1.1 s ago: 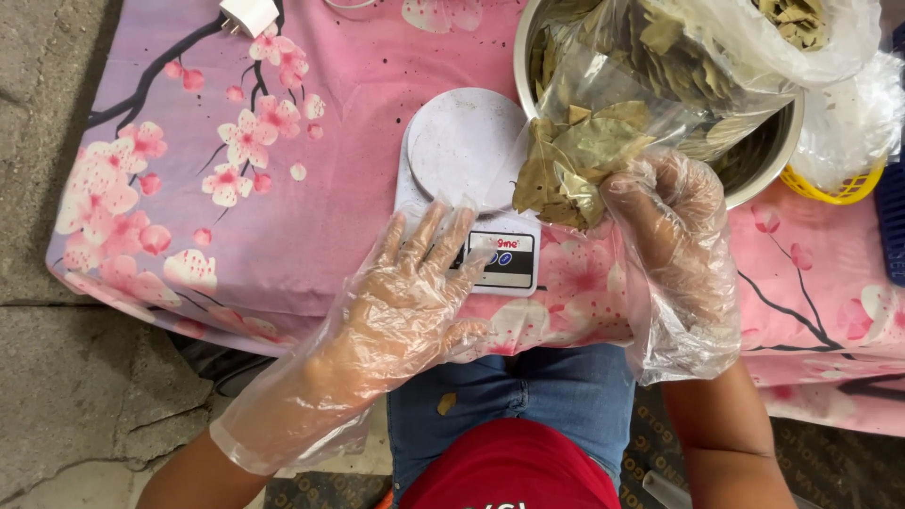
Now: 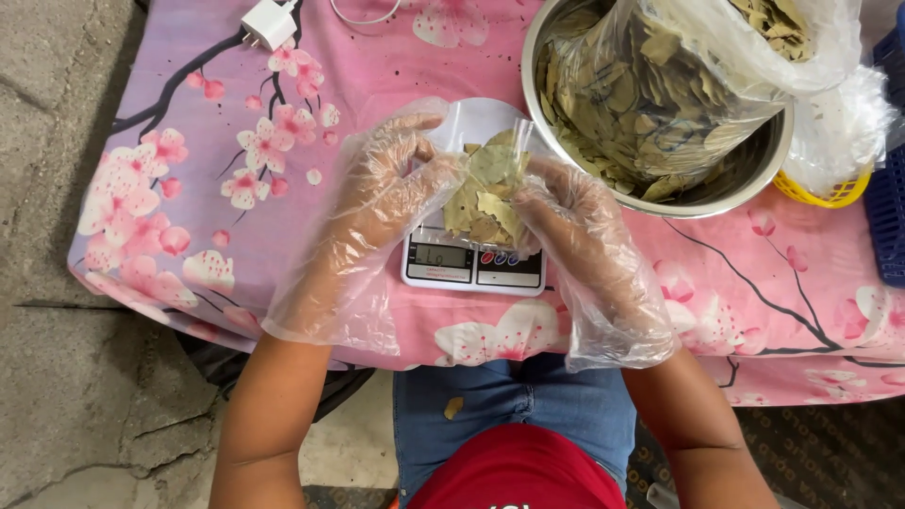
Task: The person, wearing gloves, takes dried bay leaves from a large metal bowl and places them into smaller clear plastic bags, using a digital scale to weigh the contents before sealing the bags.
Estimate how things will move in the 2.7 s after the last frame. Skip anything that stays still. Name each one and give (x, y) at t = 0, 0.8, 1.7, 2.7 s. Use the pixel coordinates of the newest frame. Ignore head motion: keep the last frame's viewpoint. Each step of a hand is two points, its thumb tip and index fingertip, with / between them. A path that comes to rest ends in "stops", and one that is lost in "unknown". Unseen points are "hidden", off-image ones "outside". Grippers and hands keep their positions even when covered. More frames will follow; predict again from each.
small clear bag of bay leaves: (486, 192) (479, 176) (471, 168) (644, 194)
left hand: (455, 167)/(446, 126) (429, 141)/(407, 98) (430, 179)/(422, 129) (562, 207)/(564, 171)
right hand: (517, 192)/(500, 169) (544, 201)/(551, 158) (500, 198)/(511, 169) (689, 196)/(666, 205)

